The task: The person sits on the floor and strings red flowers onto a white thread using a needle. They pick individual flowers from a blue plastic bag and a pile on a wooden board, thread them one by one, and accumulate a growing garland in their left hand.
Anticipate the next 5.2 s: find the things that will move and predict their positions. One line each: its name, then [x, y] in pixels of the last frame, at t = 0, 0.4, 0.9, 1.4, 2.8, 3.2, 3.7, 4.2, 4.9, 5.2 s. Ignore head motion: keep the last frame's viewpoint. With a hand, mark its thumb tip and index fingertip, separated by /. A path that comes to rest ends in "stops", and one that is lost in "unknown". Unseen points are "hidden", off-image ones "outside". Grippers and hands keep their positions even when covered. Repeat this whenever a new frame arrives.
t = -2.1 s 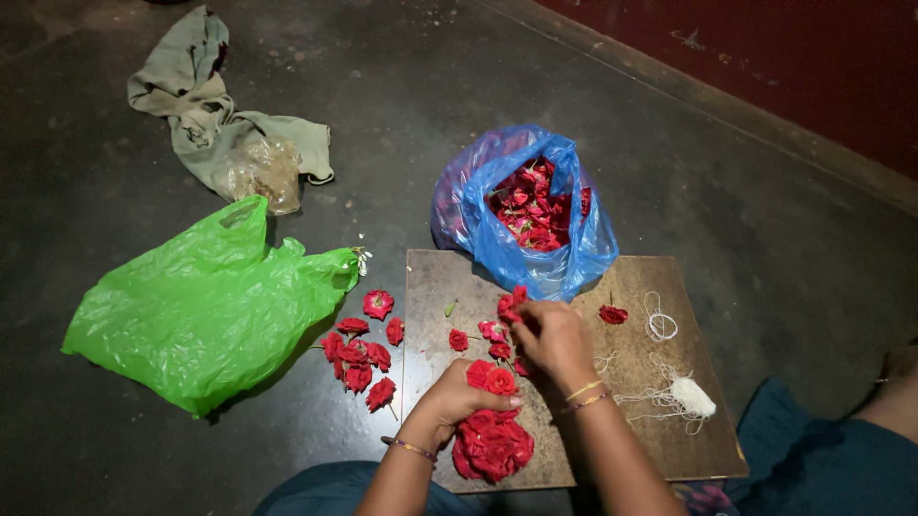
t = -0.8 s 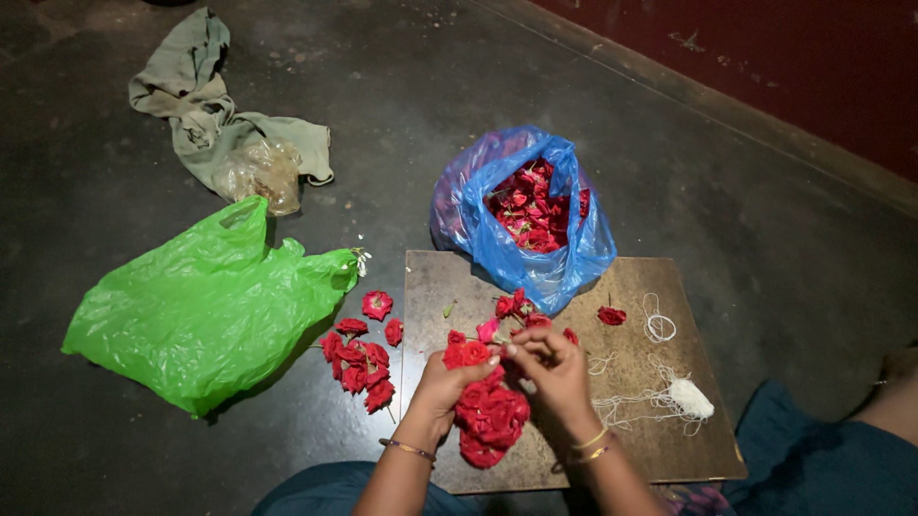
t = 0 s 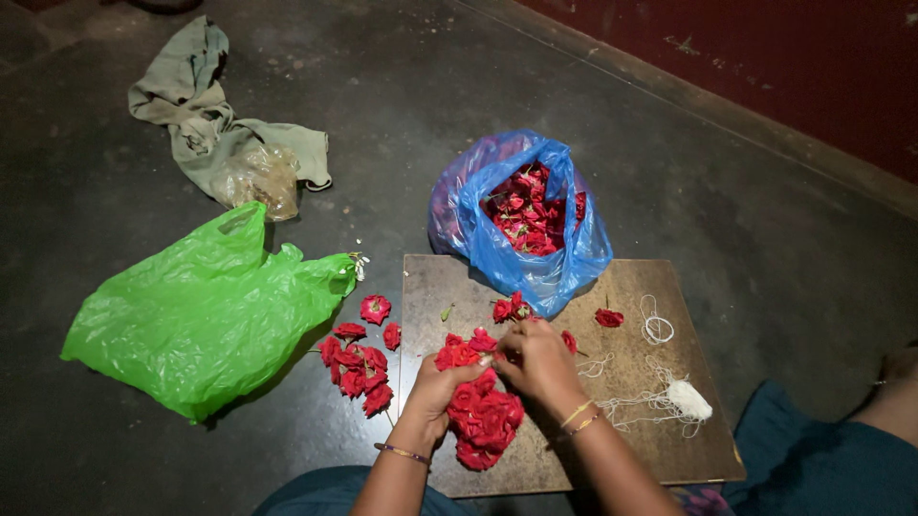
small red rose: hidden [514, 338] [507, 364] [492, 374] hidden hidden hidden hidden hidden hidden
left hand: [482, 365]/[483, 352] [483, 364]/[482, 353] [483, 369]/[483, 352] [484, 364]/[483, 352] [482, 366]/[476, 347] [481, 383]/[482, 360] [478, 365]/[471, 344] [483, 395]/[497, 379] [480, 372]/[476, 356] [477, 379]/[477, 361]
right hand: [496, 361]/[502, 347] [519, 327]/[522, 318] [511, 366]/[504, 350] [504, 377]/[503, 368] [515, 408]/[528, 423] [518, 341]/[521, 355] [509, 390]/[518, 406] [495, 359]/[494, 363] [540, 325]/[548, 347] [544, 331]/[546, 352]

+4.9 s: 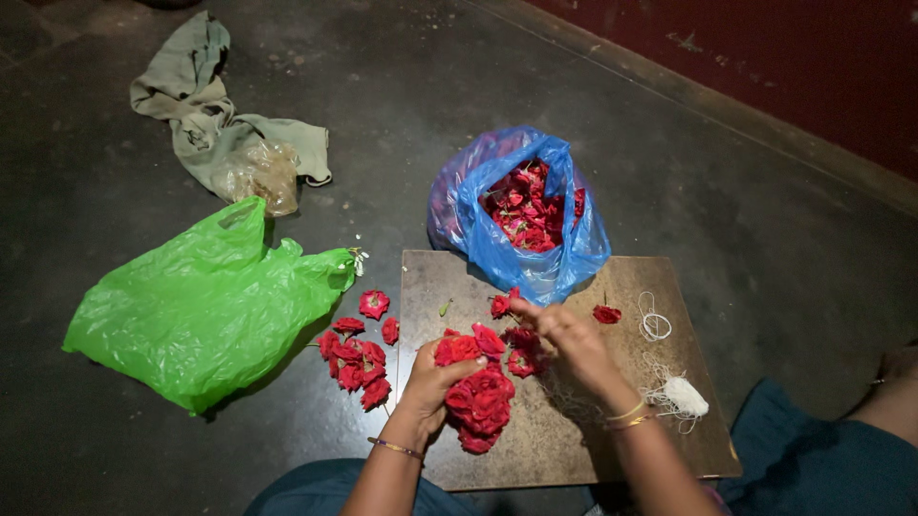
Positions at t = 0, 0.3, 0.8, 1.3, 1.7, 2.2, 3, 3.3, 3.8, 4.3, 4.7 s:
red flower garland: [478, 390] [480, 392] [477, 400] [478, 400] [483, 395] [475, 401] [473, 422] [471, 417] [484, 407] [481, 402] [479, 400]
red rose: [521, 364] [521, 364] [521, 364] [521, 364] [521, 364] [521, 364] [521, 364] [523, 358] [509, 334] [487, 348] [481, 341]
left hand: [480, 364]/[476, 349] [477, 371]/[477, 354] [490, 375]/[487, 360] [487, 381]/[482, 357] [490, 373]/[489, 357] [475, 385]/[476, 367] [488, 438]/[480, 408] [489, 410]/[500, 373] [493, 371]/[486, 368] [481, 365]/[481, 355] [478, 360]/[477, 355]
right hand: [540, 318]/[548, 340] [544, 324]/[546, 345] [530, 342]/[522, 345] [530, 342]/[520, 347] [544, 342]/[528, 338] [612, 315]/[618, 315] [591, 335]/[596, 329] [519, 366]/[517, 344] [530, 340]/[528, 336] [500, 365]/[498, 360] [512, 341]/[499, 321]

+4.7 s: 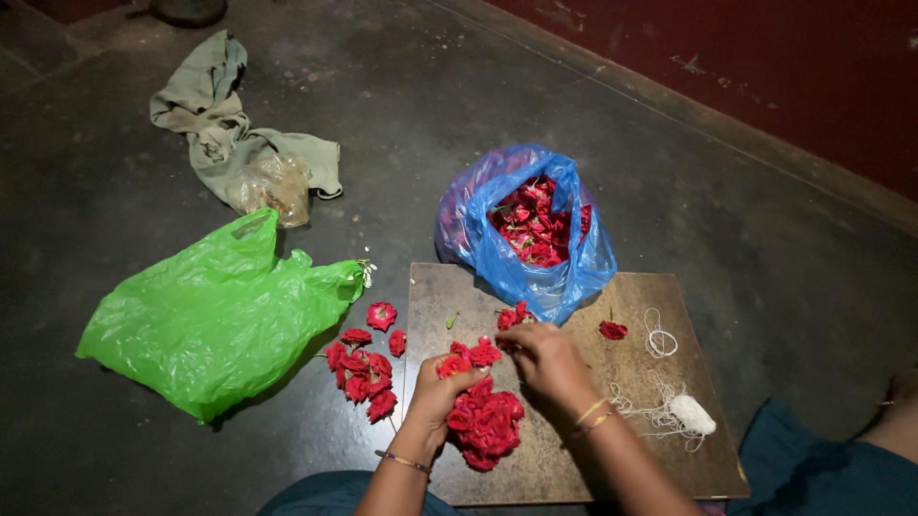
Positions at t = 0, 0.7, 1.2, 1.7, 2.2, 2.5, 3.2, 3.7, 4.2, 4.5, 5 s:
small red rose: [521, 353] [509, 366] [506, 367] [502, 371] hidden hidden hidden hidden hidden hidden hidden
left hand: [481, 372]/[480, 366] [480, 372]/[482, 362] [479, 370]/[482, 361] [482, 370]/[483, 361] [482, 389]/[496, 372] [484, 382]/[488, 371] [482, 392]/[494, 368] [483, 374]/[482, 360] [483, 384]/[492, 365] [488, 400]/[496, 380] [484, 377]/[487, 359]
right hand: [515, 353]/[503, 333] [513, 357]/[516, 350] [507, 377]/[500, 359] [505, 386]/[499, 365] [523, 379]/[522, 396] [549, 365]/[549, 384] [517, 370]/[521, 385] [532, 383]/[537, 399] [513, 358]/[513, 371] [495, 370]/[493, 372] [569, 329]/[562, 344]

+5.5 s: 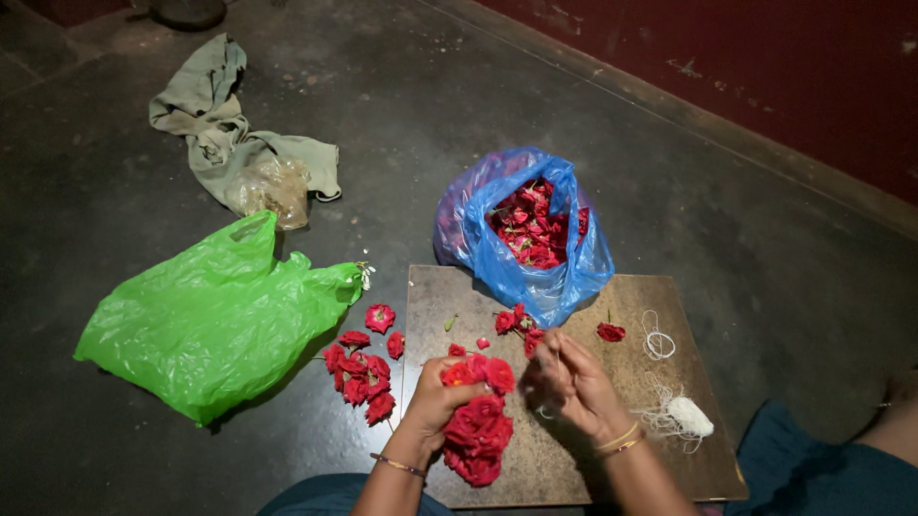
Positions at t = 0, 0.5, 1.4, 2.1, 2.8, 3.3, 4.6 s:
red flower garland: [478, 421] [477, 423] [480, 422] [473, 431] [471, 448] [477, 431] [469, 415]
red rose: [532, 351] [532, 351] [532, 351] [532, 351] [532, 351] [503, 335] [450, 352]
pinkish-red rose: hidden hidden hidden [537, 379] [537, 379] hidden [486, 341]
left hand: [487, 391]/[488, 376] [489, 386]/[490, 375] [488, 393]/[495, 368] [492, 399]/[491, 395] [495, 441]/[494, 434] [487, 388]/[488, 378] [457, 368]/[459, 357]
right hand: [563, 337]/[554, 349] [535, 362]/[524, 363] [548, 361]/[532, 360] [566, 350]/[560, 355] [580, 356]/[582, 349] [533, 362]/[530, 350] [491, 341]/[485, 335]

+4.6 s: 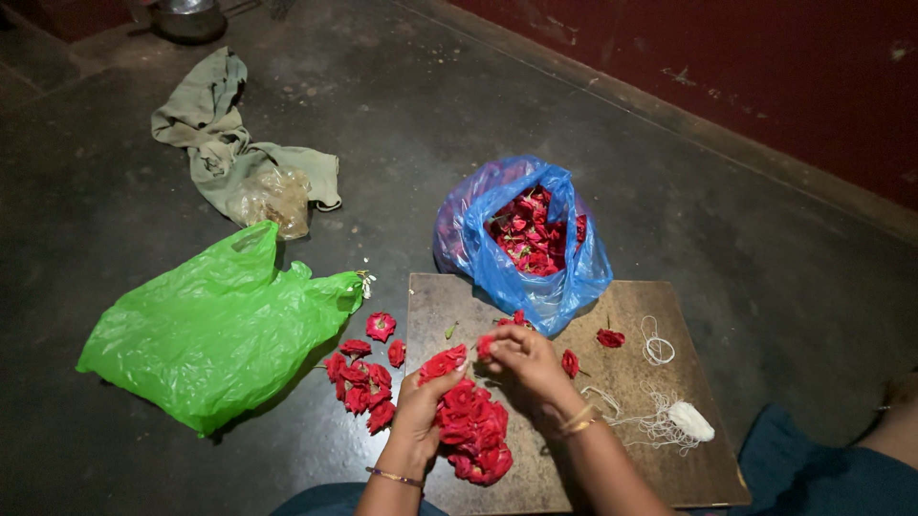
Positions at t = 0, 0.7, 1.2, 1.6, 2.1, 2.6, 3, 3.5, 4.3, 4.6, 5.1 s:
red rose: [452, 357] [469, 358] [472, 366] hidden hidden hidden hidden hidden hidden hidden hidden
pinkish-red rose: [486, 345] [491, 376] [492, 387] [492, 395] hidden hidden hidden hidden hidden hidden hidden
left hand: [458, 373]/[460, 362] [468, 375]/[473, 362] [475, 383]/[479, 365] [470, 388]/[476, 372] [478, 385]/[482, 371] [479, 399]/[489, 379] [482, 406]/[495, 394] [474, 383]/[477, 366] [480, 395]/[486, 380] [478, 382]/[484, 369] [485, 397]/[477, 369]
right hand: [492, 346]/[486, 339] [497, 374]/[487, 370] [503, 372]/[487, 376] [509, 389]/[507, 405] [527, 376]/[533, 394] [498, 374]/[507, 387] [490, 370]/[491, 379] [549, 339]/[544, 354] [536, 346]/[525, 363] stops

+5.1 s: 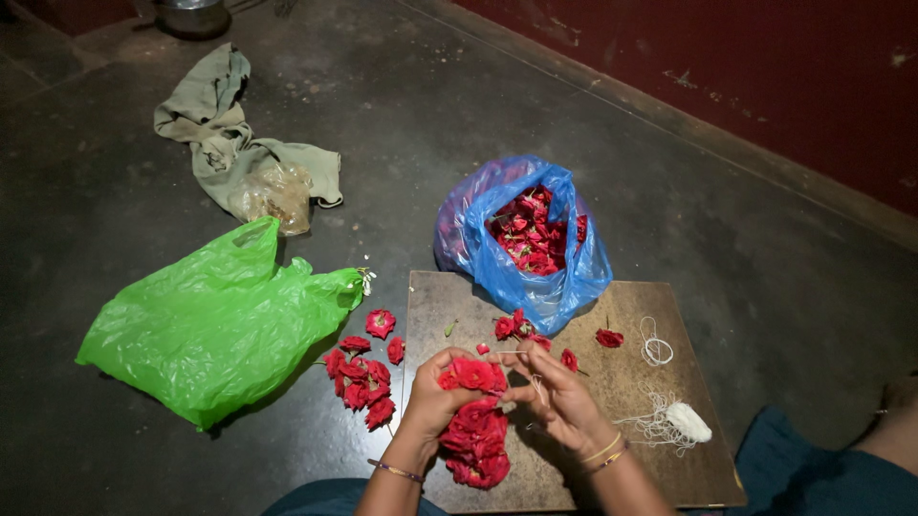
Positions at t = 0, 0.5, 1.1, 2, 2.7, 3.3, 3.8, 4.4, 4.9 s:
red rose with stem: [569, 360] [569, 360] [569, 360] [567, 363] [524, 346] [487, 357] [471, 350] [473, 354] [476, 356]
red rose: [535, 345] [535, 345] [535, 345] [535, 345] hidden hidden [507, 365] [497, 378] [496, 388]
left hand: [484, 395]/[476, 367] [480, 391]/[483, 373] [477, 405]/[483, 383] [485, 401]/[480, 391] [486, 385]/[487, 381] [488, 377]/[484, 368] [474, 369]/[476, 362] [476, 375]/[481, 364] [475, 378]/[479, 373]
right hand: [536, 348]/[523, 357] [543, 354]/[532, 351] [608, 327]/[609, 330] [579, 354]/[575, 346] [535, 352]/[532, 332] [499, 372]/[502, 356] [511, 370]/[502, 351] [514, 367]/[491, 365] [530, 363]/[535, 383]

